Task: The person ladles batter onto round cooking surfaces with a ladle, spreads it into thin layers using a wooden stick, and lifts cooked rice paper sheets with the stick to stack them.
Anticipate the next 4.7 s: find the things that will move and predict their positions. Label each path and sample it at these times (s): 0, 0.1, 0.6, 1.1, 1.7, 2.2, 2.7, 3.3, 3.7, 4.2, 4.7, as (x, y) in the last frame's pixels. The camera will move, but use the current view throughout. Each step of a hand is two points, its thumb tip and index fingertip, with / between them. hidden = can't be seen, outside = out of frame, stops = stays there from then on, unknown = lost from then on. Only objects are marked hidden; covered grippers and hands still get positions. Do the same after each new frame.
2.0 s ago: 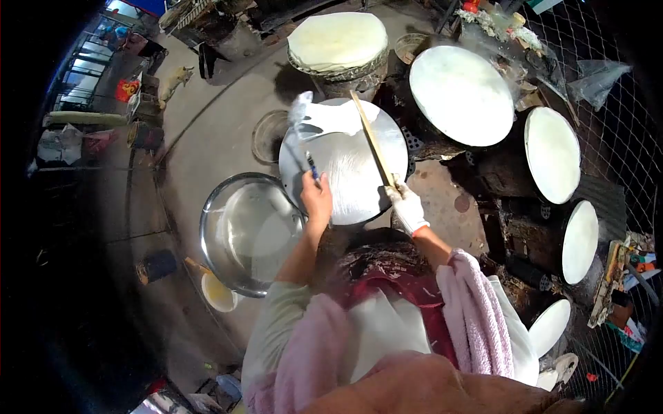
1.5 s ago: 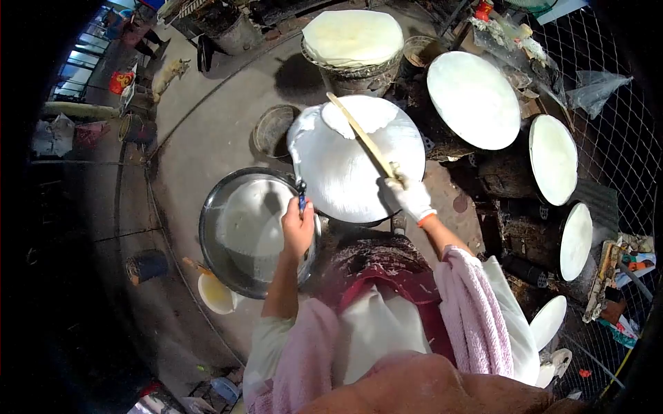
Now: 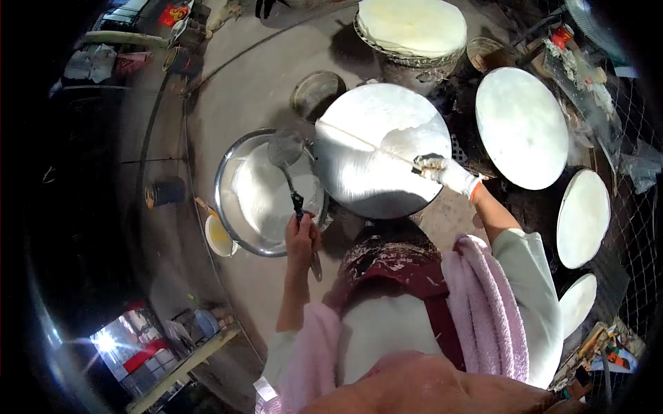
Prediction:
metal ladle with blue handle: (293, 191) (287, 198) (283, 221) (307, 190) (329, 228) (241, 245) (251, 252) (293, 256) (293, 250) (304, 250) (347, 210)
long flat wooden stick: (383, 151) (386, 158) (391, 127) (399, 138) (400, 203) (373, 199) (400, 176) (400, 220) (419, 204) (413, 134) (447, 169)
left hand: (305, 215)/(312, 217) (301, 219)/(307, 221) (296, 239)/(299, 245) (311, 208)/(305, 210) (322, 252)/(320, 251) (254, 266)/(256, 266) (268, 272)/(272, 275) (310, 278)/(312, 280) (310, 276)/(312, 278) (320, 275)/(321, 274) (360, 236)/(361, 242)
right hand: (426, 176)/(420, 169) (432, 176)/(426, 170) (439, 145)/(432, 138) (439, 154)/(432, 146) (407, 234)/(402, 235) (369, 222)/(370, 227) (406, 216)/(413, 218) (422, 240)/(430, 236) (444, 223)/(448, 214) (422, 151)/(432, 129) (457, 213)/(456, 204)

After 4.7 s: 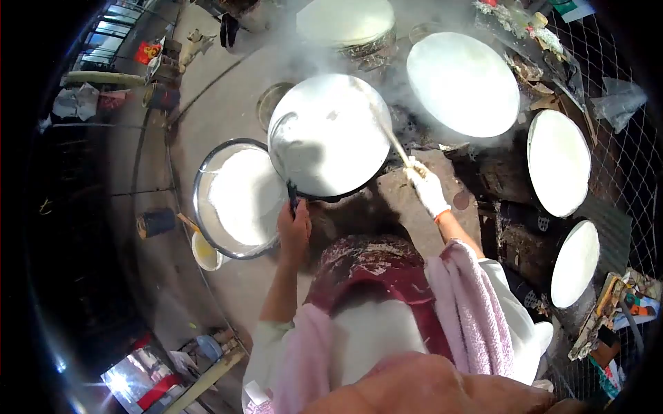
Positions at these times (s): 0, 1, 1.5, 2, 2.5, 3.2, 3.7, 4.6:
metal ladle with blue handle: (287, 178) (296, 158) (258, 158) (304, 137) (508, 252) (583, 260) (582, 150) (579, 141)
long flat wooden stick: (388, 132) (372, 167) (356, 154) (382, 200) (518, 284) (540, 294) (588, 223) (604, 180)
left hand: (303, 201)/(306, 208) (305, 166)/(306, 171) (251, 176)/(258, 180) (297, 174)/(304, 176) (489, 249)/(490, 265) (578, 254)/(576, 265) (573, 150)/(577, 161) (572, 146)/(579, 156)
right hand: (409, 172)/(408, 165) (387, 200)/(391, 189) (361, 198)/(370, 190) (384, 243)/(396, 226) (492, 312)/(499, 310) (510, 315)/(512, 316) (571, 231)/(570, 232) (589, 195)/(590, 197)

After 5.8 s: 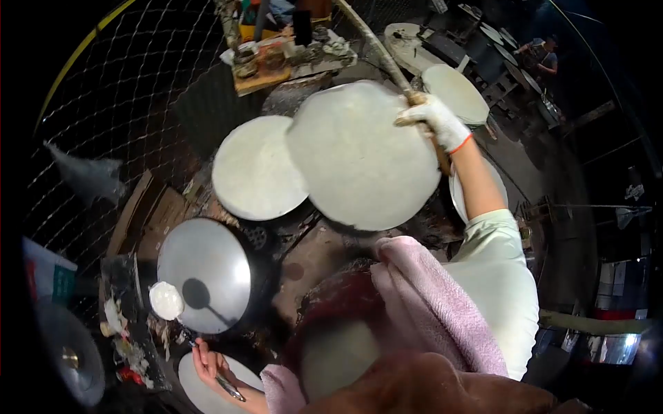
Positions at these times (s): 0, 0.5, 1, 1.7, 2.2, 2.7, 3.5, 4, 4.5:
metal ladle with blue handle: (187, 334) (206, 258) (212, 240) (188, 261) (183, 263) (160, 330) (203, 376) (208, 376) (222, 375)
long flat wooden stick: (394, 70) (450, 35) (431, 95) (371, 89) (204, 234) (195, 259) (193, 263) (182, 246) (188, 269)
round white rice paper sheet: (363, 155) (468, 85) (453, 91) stops
left hand: (190, 350)/(197, 340) (201, 274)/(212, 259) (209, 254)/(218, 239) (190, 269)/(198, 261) (197, 275)/(192, 279) (176, 337)/(173, 336) (221, 378)/(223, 377) (226, 374)/(227, 373) (238, 372)/(239, 373)
right hand: (403, 118)/(402, 105) (479, 52)/(475, 46) (451, 105)/(449, 99) (399, 121)/(403, 108) (243, 253)/(241, 233) (230, 273)/(229, 261) (220, 261)/(221, 254) (208, 232)/(209, 230) (204, 244)/(205, 244)

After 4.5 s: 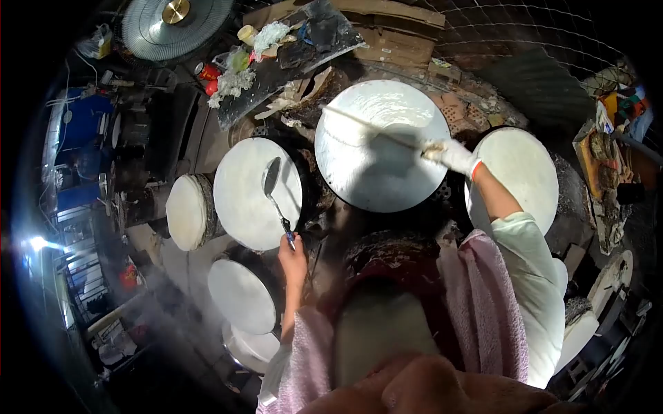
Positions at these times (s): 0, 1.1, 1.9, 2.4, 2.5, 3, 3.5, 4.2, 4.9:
metal ladle with blue handle: (283, 217) (328, 228) (255, 240) (266, 249) (271, 247) (297, 250) (314, 247) (307, 232) (316, 234)
long flat wooden stick: (388, 136) (394, 194) (382, 201) (389, 206) (359, 202) (416, 183) (431, 143) (436, 191) (424, 180)
left hand: (297, 237)/(296, 236) (325, 255)/(319, 252) (264, 263)/(264, 257) (280, 270)/(280, 266) (284, 270)/(285, 265) (311, 272)/(309, 267) (328, 272)/(324, 267) (318, 263)/(315, 255) (329, 260)/(326, 255)
right hand: (428, 155)/(425, 151) (443, 211)/(438, 200) (374, 218)/(373, 218) (388, 224)/(390, 228) (381, 235)/(390, 233) (436, 220)/(441, 222) (446, 183)/(460, 168) (435, 222)/(438, 213) (442, 223)/(441, 214)

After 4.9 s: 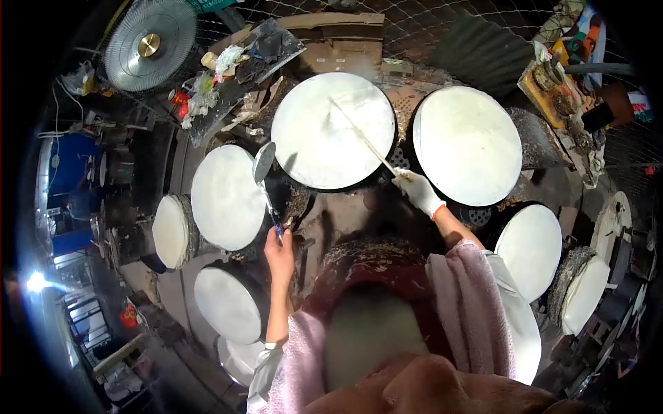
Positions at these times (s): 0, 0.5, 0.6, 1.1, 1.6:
metal ladle with blue handle: (270, 205) (295, 144) (303, 144) (300, 175) (268, 192)
long flat wooden stick: (370, 146) (368, 164) (380, 157) (330, 193) (347, 203)
left hand: (286, 229)/(284, 226) (303, 157)/(305, 162) (310, 151)/(312, 156) (307, 175)/(311, 180) (259, 197)/(267, 203)
right hand: (397, 183)/(395, 176) (401, 199)/(403, 187) (398, 202)/(405, 190) (340, 222)/(340, 216) (354, 237)/(363, 223)

